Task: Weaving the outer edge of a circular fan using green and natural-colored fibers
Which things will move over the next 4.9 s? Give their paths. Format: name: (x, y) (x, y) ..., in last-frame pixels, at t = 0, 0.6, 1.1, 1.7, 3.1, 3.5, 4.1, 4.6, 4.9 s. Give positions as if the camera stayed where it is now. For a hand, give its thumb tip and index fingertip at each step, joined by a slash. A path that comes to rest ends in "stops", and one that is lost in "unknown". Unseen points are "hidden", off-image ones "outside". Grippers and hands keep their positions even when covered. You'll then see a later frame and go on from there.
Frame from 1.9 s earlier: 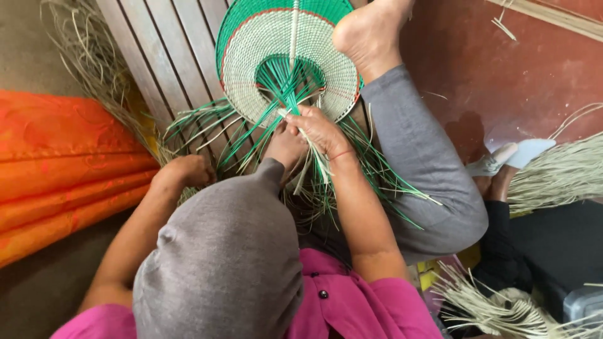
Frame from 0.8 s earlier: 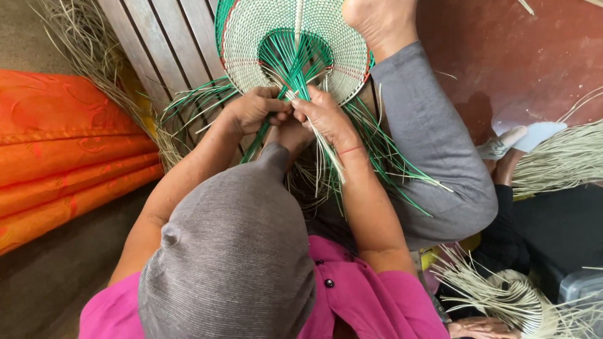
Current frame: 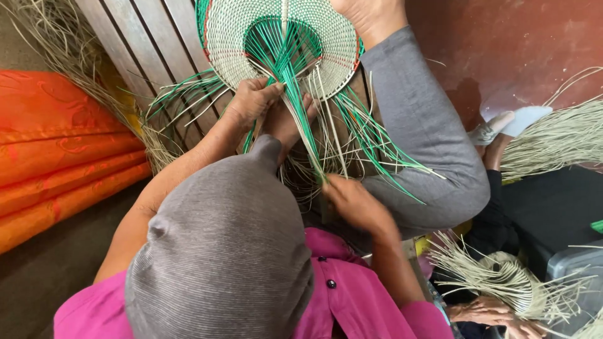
left hand: (283, 84)/(277, 94) (284, 89)/(279, 94) (284, 88)/(280, 94) (284, 88)/(282, 93) (282, 80)/(282, 89) (285, 78)/(285, 87) (285, 82)/(283, 92) (295, 94)/(286, 99) (293, 90)/(283, 93)
right hand: (327, 184)/(327, 192) (298, 92)/(295, 90) (289, 96)/(293, 95) (286, 88)/(288, 93) (308, 77)/(329, 89) (302, 87)/(314, 93) (280, 102)/(282, 107) (248, 143)/(249, 143) (311, 92)/(312, 99)

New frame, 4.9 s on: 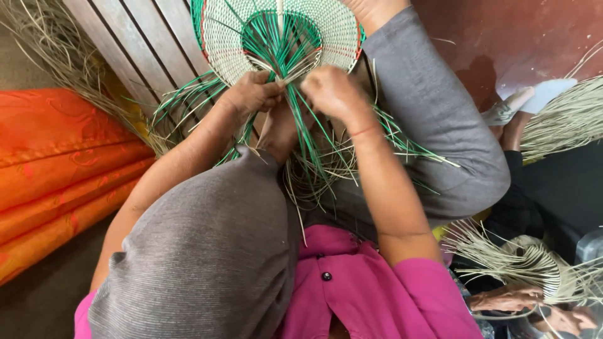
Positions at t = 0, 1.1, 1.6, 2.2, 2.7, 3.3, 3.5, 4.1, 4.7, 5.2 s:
bunch of green and natural fan fibers: (288, 88) (281, 84) (285, 89) (283, 89) (283, 89) (283, 88) (283, 87) (283, 93) (278, 91) (272, 93)
left hand: (286, 85)/(275, 89) (281, 90)/(278, 88) (285, 80)/(273, 91) (283, 79)/(272, 89) (282, 81)/(272, 93) (277, 77)/(269, 91) (278, 78)/(271, 89) (275, 94)/(273, 105) (268, 107)/(260, 117) (223, 145)/(213, 152)
right hand: (303, 86)/(306, 92) (285, 81)/(268, 69) (320, 126)/(309, 126) (290, 86)/(292, 92) (284, 83)/(289, 97) (279, 99)/(289, 102) (280, 91)/(283, 96) (279, 88)/(283, 95) (273, 90)/(283, 99) (272, 93)/(282, 101)

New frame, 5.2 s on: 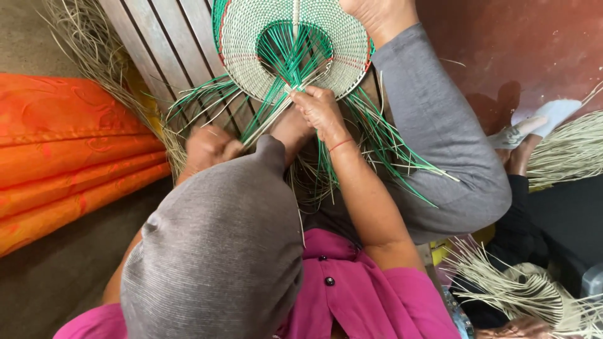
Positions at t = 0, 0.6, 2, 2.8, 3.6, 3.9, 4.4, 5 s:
bunch of green and natural fan fibers: (290, 90) (295, 87) (298, 89) (301, 88) (300, 91) (302, 91) (302, 91) (303, 98)
left hand: (238, 137)/(227, 143) (287, 88)/(285, 90) (293, 121)/(292, 129) (294, 91)/(290, 95) (290, 104)/(290, 101) (285, 105)/(283, 105) (291, 92)/(291, 96) (292, 92)/(296, 88)
right hand: (290, 91)/(299, 99) (288, 90)/(299, 96) (294, 99)/(295, 100) (295, 103)/(291, 87) (289, 103)/(292, 88) (293, 107)/(297, 100) (298, 107)/(301, 110) (324, 150)/(327, 156)

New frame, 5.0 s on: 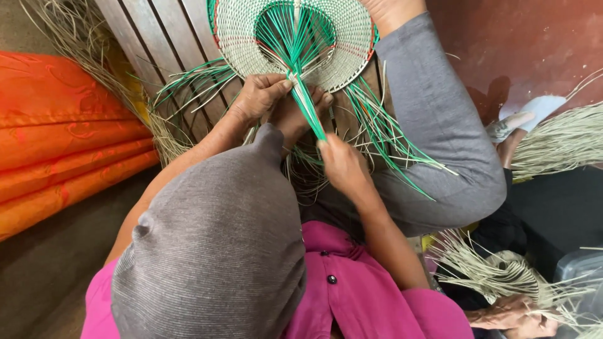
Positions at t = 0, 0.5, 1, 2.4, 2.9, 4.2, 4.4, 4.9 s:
left hand: (288, 84)/(291, 80) (292, 88)/(296, 83) (290, 90)/(294, 89) (289, 89)/(291, 89) (291, 89)/(294, 85) (289, 86)/(294, 85) (291, 85)/(294, 85) (292, 95)/(294, 96)
right hand: (321, 145)/(324, 152) (389, 146)/(395, 121) (307, 97)/(304, 94) (299, 103)/(304, 92) (295, 93)/(299, 91) (298, 94)/(300, 93) (298, 99)/(300, 99) (287, 77)/(284, 89)

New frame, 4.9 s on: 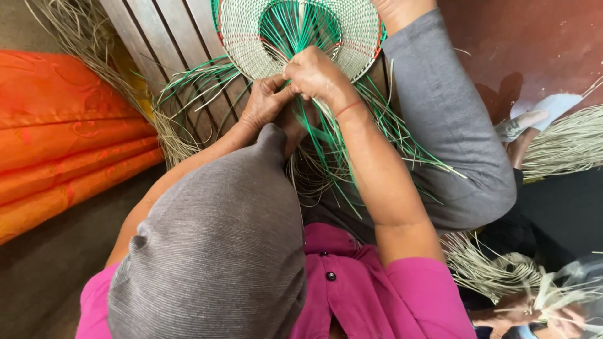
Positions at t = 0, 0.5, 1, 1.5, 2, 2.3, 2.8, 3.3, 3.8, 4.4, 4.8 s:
left hand: (297, 89)/(298, 90) (296, 81)/(299, 89) (297, 78)/(293, 89) (299, 74)/(296, 81) (298, 73)/(294, 86) (301, 76)/(295, 83) (301, 73)/(294, 85) (301, 83)/(294, 90) stops
right hand: (291, 71)/(288, 83) (308, 39)/(302, 47) (304, 84)/(305, 87) (317, 80)/(313, 80) (313, 80)/(310, 79) (321, 92)/(320, 93) (305, 111)/(305, 116) (293, 117)/(295, 121) (310, 86)/(316, 90) (326, 77)/(325, 84) (306, 91)/(314, 95)

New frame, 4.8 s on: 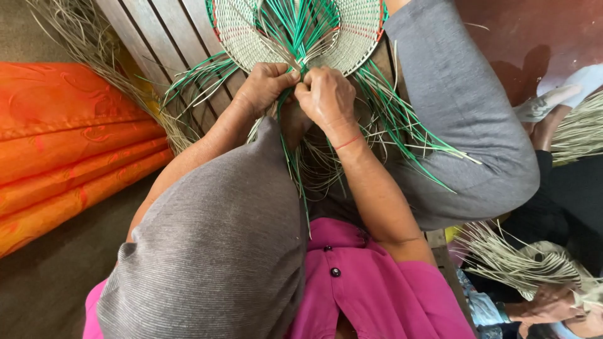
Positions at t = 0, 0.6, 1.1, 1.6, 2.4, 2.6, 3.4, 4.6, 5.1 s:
left hand: (297, 78)/(298, 81) (296, 75)/(299, 80) (292, 81)/(294, 87) (293, 74)/(290, 86) (296, 75)/(293, 85) (295, 74)/(291, 84) (296, 75)/(299, 78) (290, 72)/(289, 78) (292, 89)/(291, 92)
right hand: (304, 85)/(312, 88) (360, 92)/(364, 97) (282, 67)/(285, 70) (329, 118)/(309, 111) (313, 72)/(321, 83) (322, 78)/(325, 84) (307, 71)/(305, 72) (299, 95)/(300, 70) (308, 99)/(297, 85)

